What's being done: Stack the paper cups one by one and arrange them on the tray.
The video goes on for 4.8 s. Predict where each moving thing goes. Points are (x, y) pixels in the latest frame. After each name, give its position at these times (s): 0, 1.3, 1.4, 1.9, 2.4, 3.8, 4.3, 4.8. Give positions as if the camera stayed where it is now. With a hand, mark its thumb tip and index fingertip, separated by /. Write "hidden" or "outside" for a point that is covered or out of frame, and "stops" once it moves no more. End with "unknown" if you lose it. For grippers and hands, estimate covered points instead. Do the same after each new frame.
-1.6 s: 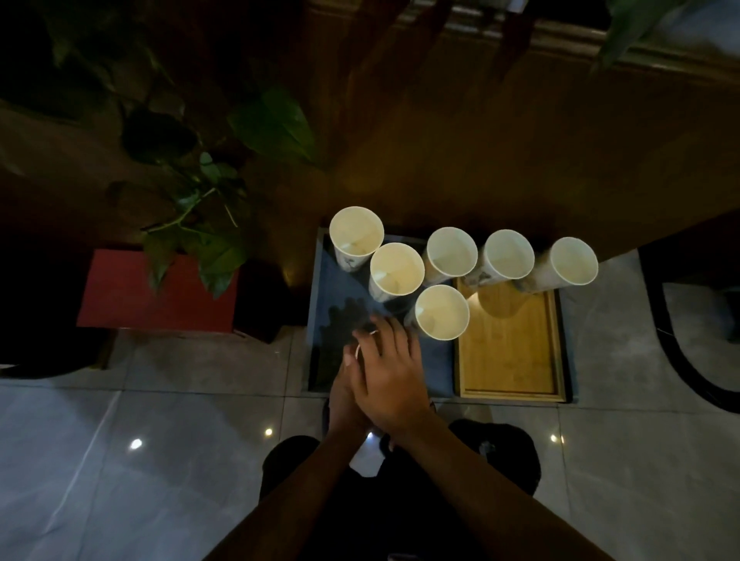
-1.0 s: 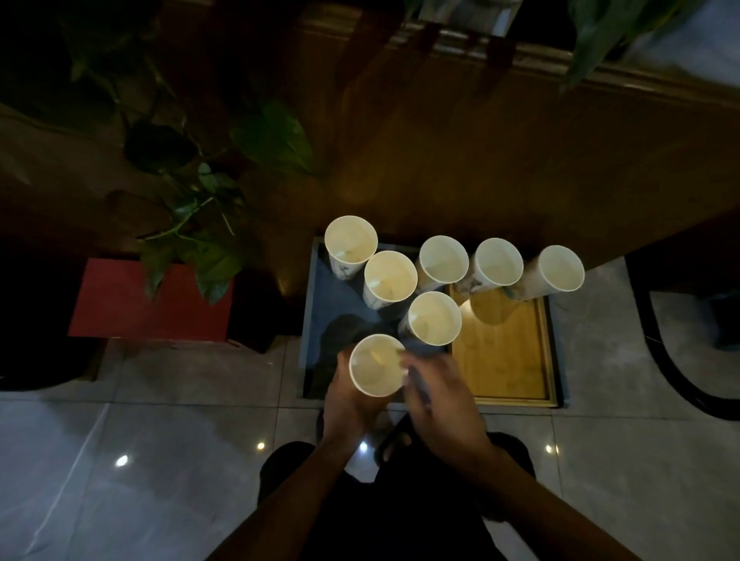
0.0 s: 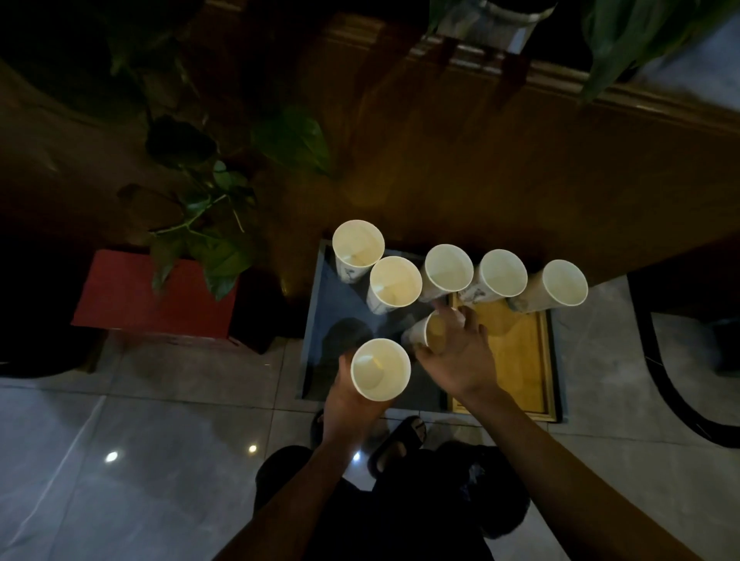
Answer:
white printed paper cup: (379, 370) (392, 372) (398, 375) (411, 394) (410, 384) hidden hidden hidden
white printed paper cup: (430, 331) (466, 340) (459, 346) (448, 364) (424, 360) hidden hidden hidden
left hand: (403, 397)/(367, 353) (403, 397)/(365, 358) (405, 400)/(372, 366) (421, 417)/(388, 360) (424, 410)/(397, 359) (426, 371)/(417, 346) unknown
right hand: (416, 347)/(437, 296) (515, 306)/(501, 297) (506, 312)/(494, 302) (473, 333)/(465, 316) (423, 352)/(422, 325) (407, 322)/(417, 324) (429, 318)/(442, 310) (426, 321)/(439, 318)

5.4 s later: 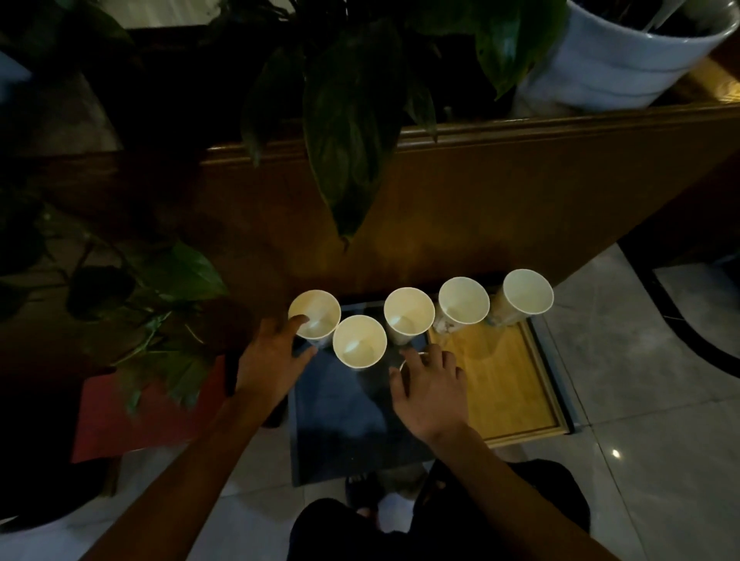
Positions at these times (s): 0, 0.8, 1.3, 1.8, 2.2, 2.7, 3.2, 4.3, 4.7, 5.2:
white printed paper cup: (314, 317) (294, 352) (342, 390) (414, 377) (440, 358) (442, 367) (444, 376) (428, 398) hidden hidden
white printed paper cup: (360, 342) (360, 342) (360, 342) (360, 342) (358, 344) (345, 358) (346, 406) (390, 440) (390, 438) (368, 465)
left hand: (313, 351)/(301, 322) (278, 358)/(270, 354) (332, 415)/(335, 401) (348, 389)/(323, 348) (370, 380)/(341, 332) (353, 385)/(332, 344) (356, 433)/(339, 386) (412, 491)/(392, 398) (417, 477)/(390, 379) (396, 501)/(371, 403)
right hand: (396, 368)/(407, 351) (382, 367)/(398, 335) (333, 417)/(321, 339) (413, 378)/(416, 313) (449, 343)/(466, 292) (478, 328)/(471, 299) (493, 334)/(477, 308) (443, 377)/(425, 351) (422, 382)/(406, 351) (380, 398)/(364, 397)

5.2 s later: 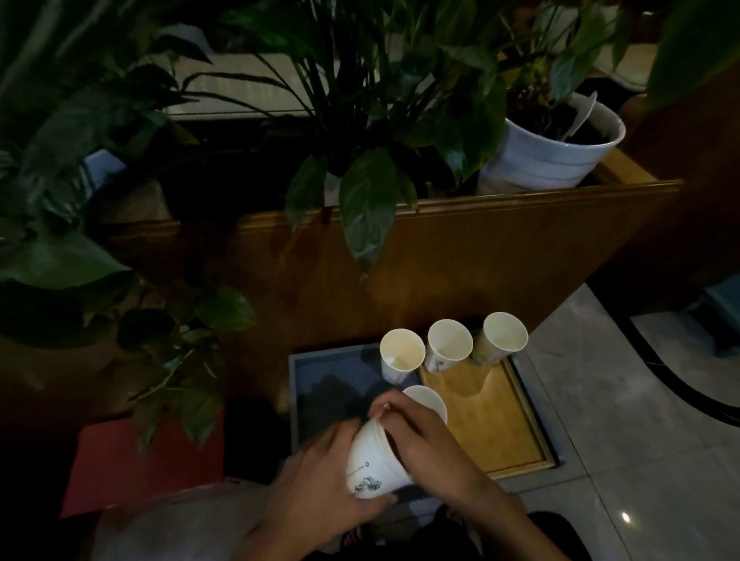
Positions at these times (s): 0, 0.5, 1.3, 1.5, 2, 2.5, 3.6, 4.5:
white printed paper cup: (373, 465) (359, 453) (344, 440) (340, 441) (342, 453) (355, 463) (359, 488) (322, 483)
white printed paper cup: (401, 354) (401, 354) (391, 357) (391, 357) (380, 362) (384, 366) (376, 427) (330, 439)
left hand: (397, 511)/(373, 423) (369, 449)/(353, 418) (380, 469)/(332, 433) (375, 470)/(327, 434) (376, 481)/(321, 439) (385, 487)/(328, 443) (393, 504)/(337, 429) (364, 490)/(335, 432)
right hand: (381, 413)/(368, 416) (333, 425)/(339, 412) (394, 376)/(384, 327) (398, 378)/(385, 328) (377, 353)/(370, 319) (383, 336)/(373, 313) (370, 393)/(360, 372) (310, 436)/(324, 431)

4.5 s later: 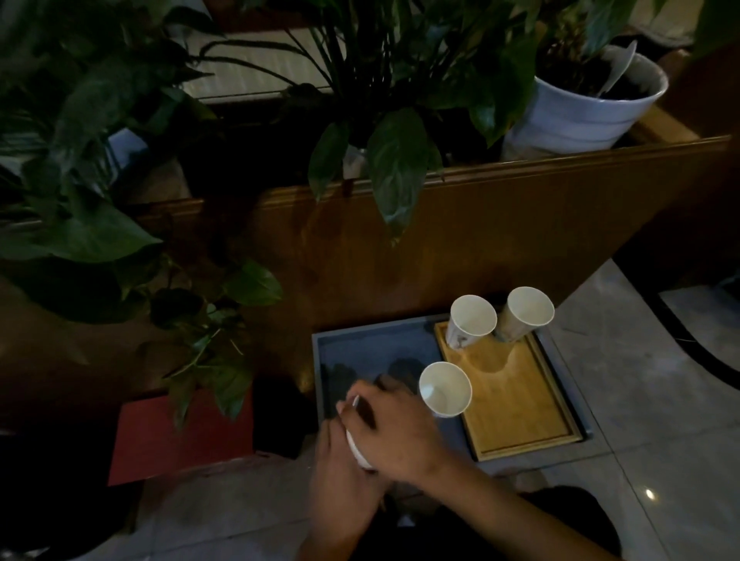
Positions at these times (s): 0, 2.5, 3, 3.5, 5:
white printed paper cup: (358, 445) (354, 428) (409, 429) (489, 378) (468, 313)
right hand: (339, 407)/(351, 403) (345, 445)/(342, 404) (410, 392)/(397, 379) (493, 377)/(465, 339) (464, 321)/(462, 281)

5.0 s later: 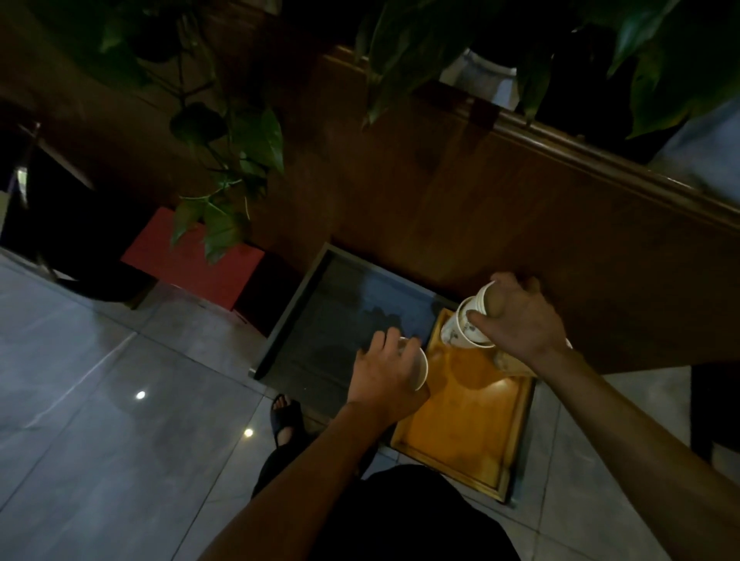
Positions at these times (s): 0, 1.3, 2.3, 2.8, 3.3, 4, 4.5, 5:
white printed paper cup: (415, 364) (415, 364) (412, 358) (411, 372) (437, 409) (496, 402) (589, 345) (558, 342)
left hand: (426, 394)/(413, 344) (427, 393)/(412, 343) (424, 386)/(415, 343) (433, 420)/(431, 333) (439, 452)/(438, 394) (461, 391)/(455, 365) (353, 375)/(337, 383) unknown
right hand: (465, 318)/(493, 280) (460, 290)/(478, 294) (413, 369)/(422, 383) (424, 371)/(426, 388) (467, 428)/(460, 443) (546, 387)/(558, 349) (613, 346)/(662, 302) (556, 354)/(593, 304)

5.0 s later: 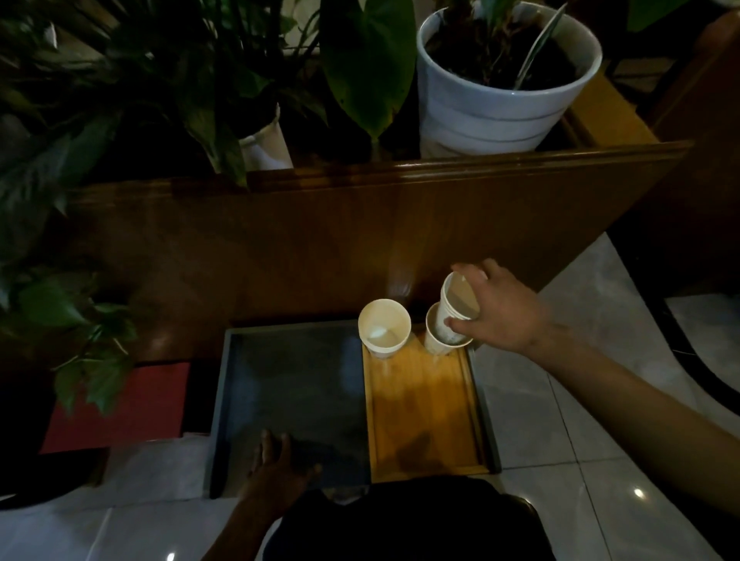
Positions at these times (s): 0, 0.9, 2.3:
right hand: (447, 327)/(455, 268) (428, 306)/(433, 301) (454, 288)/(472, 268)

